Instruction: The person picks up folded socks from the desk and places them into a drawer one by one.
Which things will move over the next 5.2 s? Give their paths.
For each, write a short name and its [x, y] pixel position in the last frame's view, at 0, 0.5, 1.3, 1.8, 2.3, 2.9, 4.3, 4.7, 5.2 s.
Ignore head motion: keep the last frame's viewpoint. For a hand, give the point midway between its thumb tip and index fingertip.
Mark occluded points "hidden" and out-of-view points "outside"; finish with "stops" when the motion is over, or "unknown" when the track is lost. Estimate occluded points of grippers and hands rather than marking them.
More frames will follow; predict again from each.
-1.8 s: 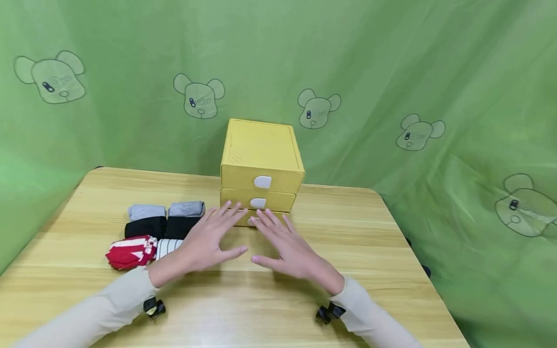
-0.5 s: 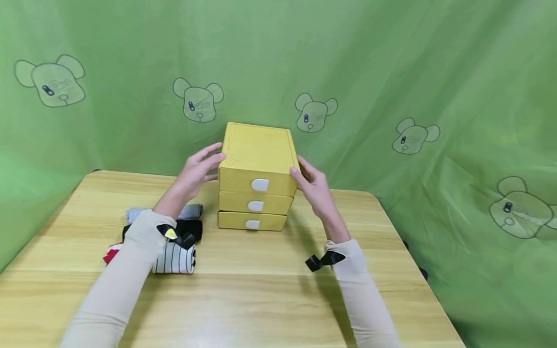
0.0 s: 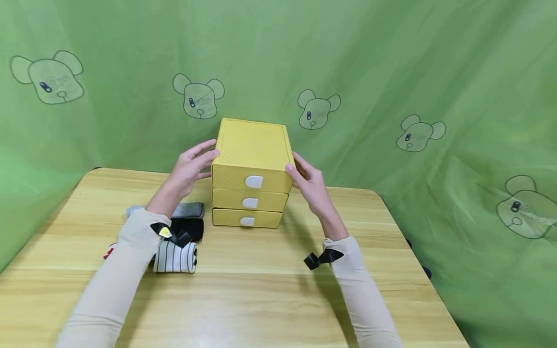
yellow drawer with white handle: [253, 180] [253, 180] [254, 180] [254, 180] [254, 181] [255, 182] [253, 187] [253, 192] [252, 198]
yellow drawer with white handle: [250, 201] [250, 201] [262, 207] [262, 207] [262, 207] [262, 207] [262, 207] hidden hidden
left hand: [231, 146] [232, 147] [249, 177] [265, 185] [269, 183] [269, 184] [267, 195] [265, 208] [265, 221]

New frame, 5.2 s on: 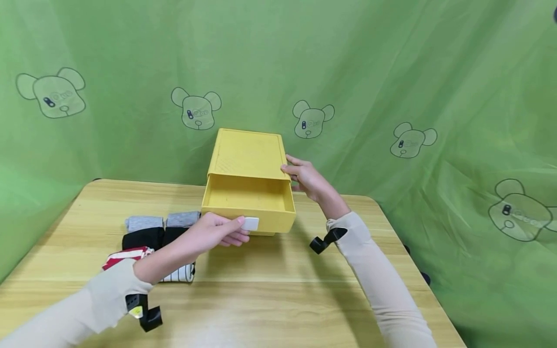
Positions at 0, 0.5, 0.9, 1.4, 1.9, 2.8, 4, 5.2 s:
left hand: [261, 227] [260, 232] [260, 236] [235, 207] [201, 188] [204, 217] [198, 209] [212, 180]

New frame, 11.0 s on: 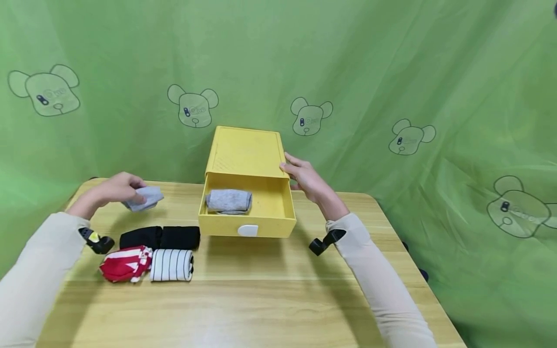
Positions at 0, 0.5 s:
folded gray sock: [144, 198] [175, 169]
left hand: [164, 196] [195, 168]

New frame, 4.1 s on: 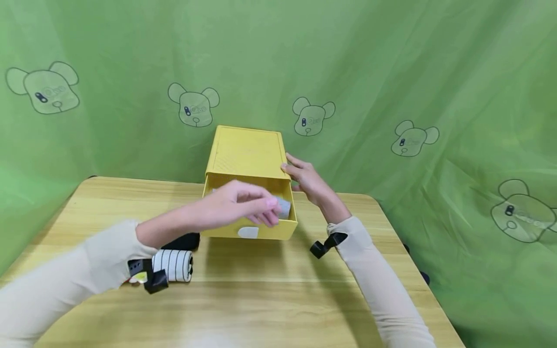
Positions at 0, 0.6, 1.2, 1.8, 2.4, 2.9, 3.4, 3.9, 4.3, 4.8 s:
yellow drawer with white handle: [248, 222] [248, 222] [245, 209] [246, 206] [247, 196] [248, 189] stops
yellow drawer with white handle: hidden hidden hidden hidden [264, 212] [264, 212] [264, 212] [264, 212] [264, 212] [245, 209]
left hand: [291, 210] [277, 253] [274, 232] [273, 226] [272, 205] [272, 192] [270, 191] [270, 195] [261, 217] [261, 212]

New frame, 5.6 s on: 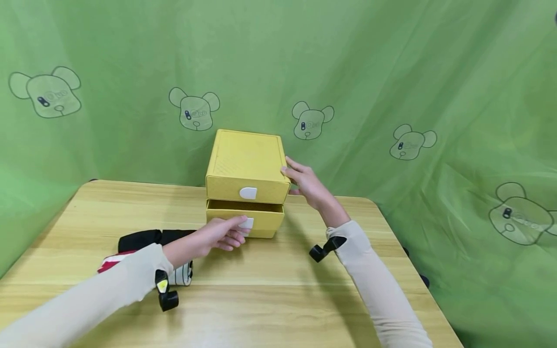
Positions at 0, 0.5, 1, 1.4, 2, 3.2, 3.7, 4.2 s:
yellow drawer with white handle: [245, 218] [244, 226] [245, 232] stops
folded black sock: [176, 236] [176, 236] [176, 236] [176, 236] [176, 236] [182, 242] [186, 235] [187, 212]
left hand: [261, 224] [262, 244] [262, 257] [259, 266] [238, 216] [200, 238] [206, 232] [206, 209]

